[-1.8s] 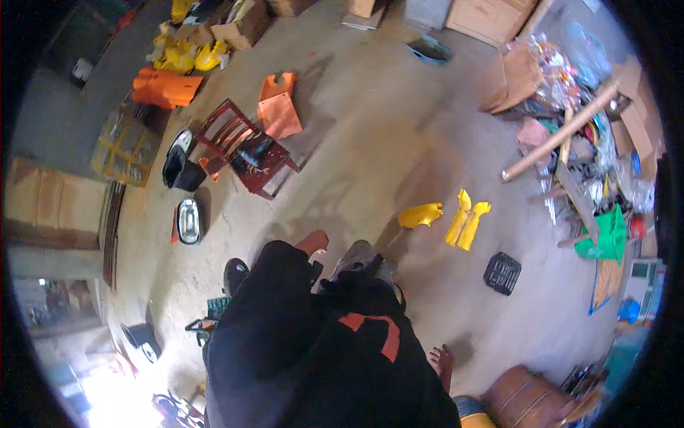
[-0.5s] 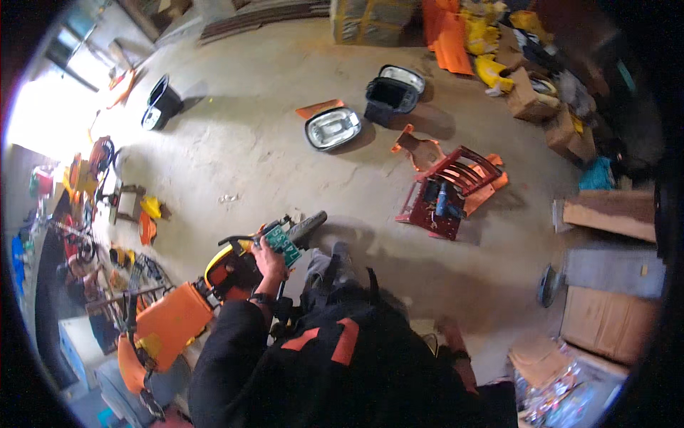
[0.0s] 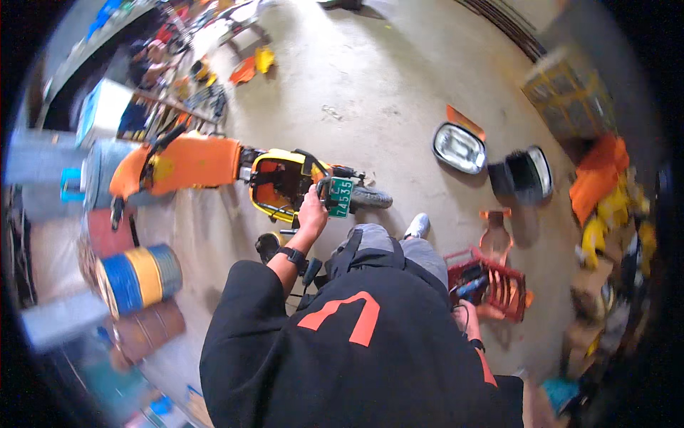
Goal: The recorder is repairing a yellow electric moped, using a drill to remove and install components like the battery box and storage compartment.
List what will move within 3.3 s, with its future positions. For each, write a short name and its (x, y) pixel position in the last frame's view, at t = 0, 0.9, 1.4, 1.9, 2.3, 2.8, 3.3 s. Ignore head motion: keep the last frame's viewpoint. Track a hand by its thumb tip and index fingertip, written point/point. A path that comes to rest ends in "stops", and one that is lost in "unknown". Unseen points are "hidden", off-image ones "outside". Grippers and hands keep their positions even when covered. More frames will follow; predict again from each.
black metal rear rack: (318, 190) (305, 206) (304, 210) (296, 203) (300, 200) (297, 195) (336, 180)
left hand: (317, 203)/(310, 186) (312, 201)/(307, 190) (321, 201)/(312, 188) (314, 199)/(308, 184) (315, 202)/(303, 191) (321, 191)/(305, 179) (355, 193)/(358, 189)
right hand: (457, 301)/(455, 301) (484, 240)/(479, 233) (483, 230)/(478, 223) (485, 243)/(481, 233) (480, 242)/(475, 239) (480, 258)/(477, 259) (480, 274)/(479, 280)

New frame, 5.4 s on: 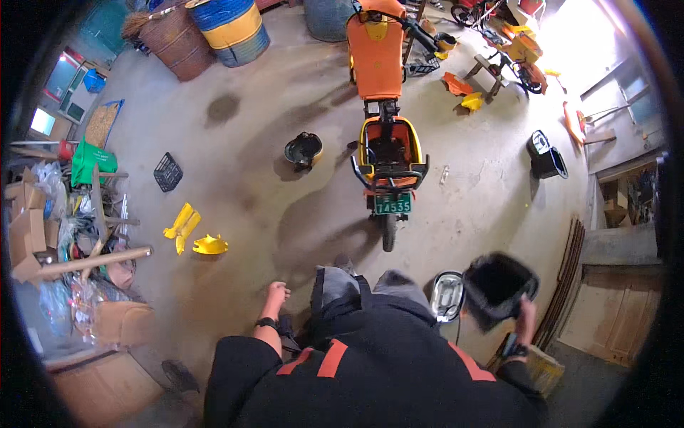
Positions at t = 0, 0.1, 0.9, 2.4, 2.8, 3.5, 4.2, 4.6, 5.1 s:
black plastic storage compartment: (498, 289) (502, 246) (343, 58) (296, 65) (339, 56) (379, 92) (387, 110) (388, 114) (386, 136)
blue-handled screwdriver: hidden hidden hidden hidden (363, 159) (353, 176) stops
left hand: (282, 286)/(284, 283) (283, 290)/(286, 287) (290, 117)/(286, 98) (266, 49)/(268, 53) (311, 33)/(316, 40) (358, 78)/(360, 81) (366, 97)/(364, 99) (367, 99)/(365, 103) (366, 124)/(359, 129)
right hand: (524, 295)/(517, 301) (532, 257)/(529, 259) (362, 54)/(361, 46) (361, 160)/(364, 161) (372, 158)/(372, 165) (358, 173)/(361, 175) stops

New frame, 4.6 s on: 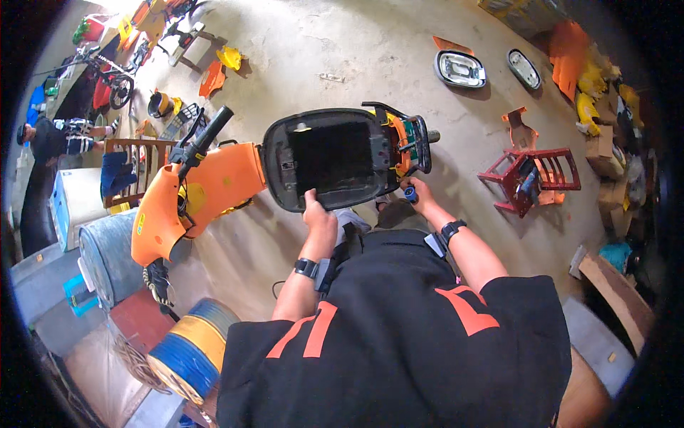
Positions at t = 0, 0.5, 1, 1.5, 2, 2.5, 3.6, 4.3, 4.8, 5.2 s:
black plastic storage compartment: (327, 158) (344, 156) (345, 155) (347, 155) (344, 157) (326, 142) (366, 172) (361, 170) (361, 151) (361, 154)
blue-handled screwdriver: (409, 193) (410, 192) (416, 191) (417, 196) (411, 201) (415, 197) (413, 200) (419, 194) (425, 196) (434, 199)
left hand: (310, 188)/(315, 189) (332, 181)/(335, 188) (329, 182)/(329, 185) (342, 169)/(327, 153) (350, 193)/(351, 177) (333, 183)/(336, 168) (335, 170)/(345, 174) (350, 130)/(355, 133) (339, 133)/(337, 138) (368, 197)/(364, 176)
right hand: (402, 185)/(402, 184) (403, 185)/(403, 184) (408, 185)/(405, 183) (411, 189)/(409, 189) (406, 191)/(406, 189) (410, 190)/(407, 189) (408, 193)/(407, 192) (413, 194)/(406, 186) (415, 185)/(410, 186) (423, 189)/(419, 189)

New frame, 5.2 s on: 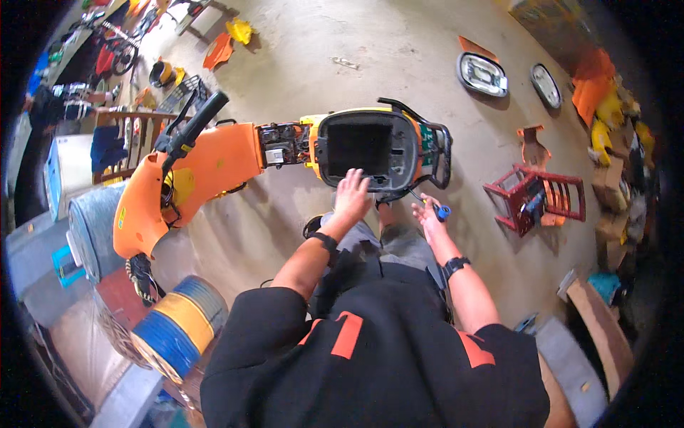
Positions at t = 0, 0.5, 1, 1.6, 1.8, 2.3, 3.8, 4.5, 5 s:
black plastic storage compartment: (367, 152) (365, 152) (365, 149) (366, 149) (366, 149) (363, 148) (280, 202) (247, 139) (263, 135)
blue-handled screwdriver: (439, 211) (436, 222) (395, 196) (375, 187) (422, 201) (430, 211) (370, 201) hidden hidden
left hand: (368, 200)/(367, 178) (390, 192)/(384, 170) (352, 183)/(346, 174) (315, 248)/(311, 248) (339, 197)/(340, 198) (346, 184)/(349, 188) (266, 251)/(268, 241) (252, 175)/(253, 170) (271, 168)/(272, 163)
right hand: (429, 199)/(424, 197) (427, 207)/(422, 206) (402, 194)/(400, 190) (386, 196)/(389, 190) (414, 202)/(416, 200) (420, 206)/(422, 203) (367, 222)/(367, 216) (459, 270)/(461, 265) (470, 303)/(471, 299)

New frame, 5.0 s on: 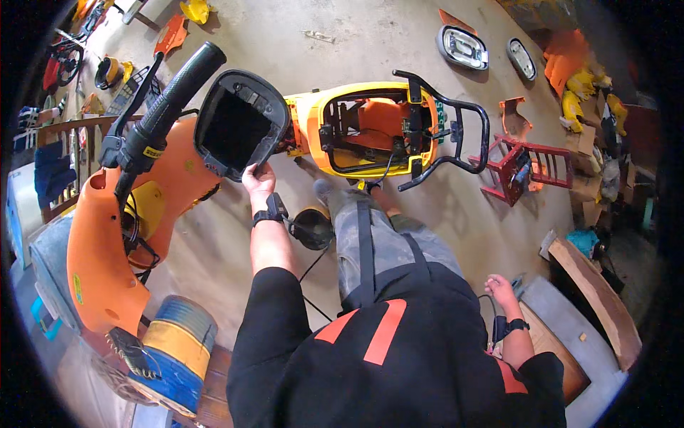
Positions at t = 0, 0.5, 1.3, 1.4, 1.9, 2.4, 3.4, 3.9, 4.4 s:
black metal rear rack: (466, 135) (466, 135) (466, 135) (466, 135) (461, 135) (449, 121) (441, 119) (443, 129) (437, 133)
left hand: (253, 164)/(253, 159) (259, 162)/(264, 155) (277, 172)/(282, 173) (288, 184)/(293, 184) (400, 170)/(391, 163) (408, 167)/(393, 164) (395, 116)/(387, 128) (335, 168)/(336, 170) (346, 166)/(346, 163)
right hand: (490, 281)/(488, 277) (483, 271)/(481, 266) (479, 250)/(478, 244) (484, 232)/(483, 225) (467, 138)/(470, 135) (458, 148)/(463, 150) (457, 139)/(457, 146) (481, 145)/(475, 154) (499, 255)/(495, 260)

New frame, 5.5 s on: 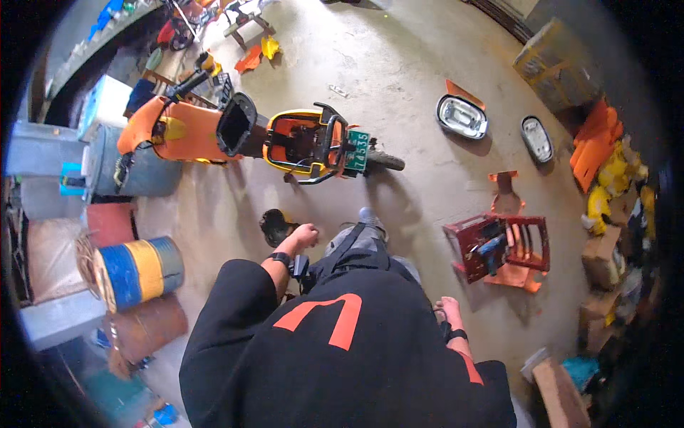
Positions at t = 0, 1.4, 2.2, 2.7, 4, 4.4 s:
blue cordless drill: (489, 248) (489, 248) (489, 248) (485, 250) (488, 268) (460, 236)
left hand: (316, 233)/(318, 235) (353, 320)/(355, 315) (336, 270)/(338, 265) (354, 326)/(352, 322) (341, 330)/(343, 326) (337, 333)/(341, 334)
right hand: (442, 297)/(439, 298) (473, 226)/(477, 224) (469, 335)/(470, 335) (479, 266)/(494, 254) (487, 282)/(493, 276) (456, 255)/(455, 240)

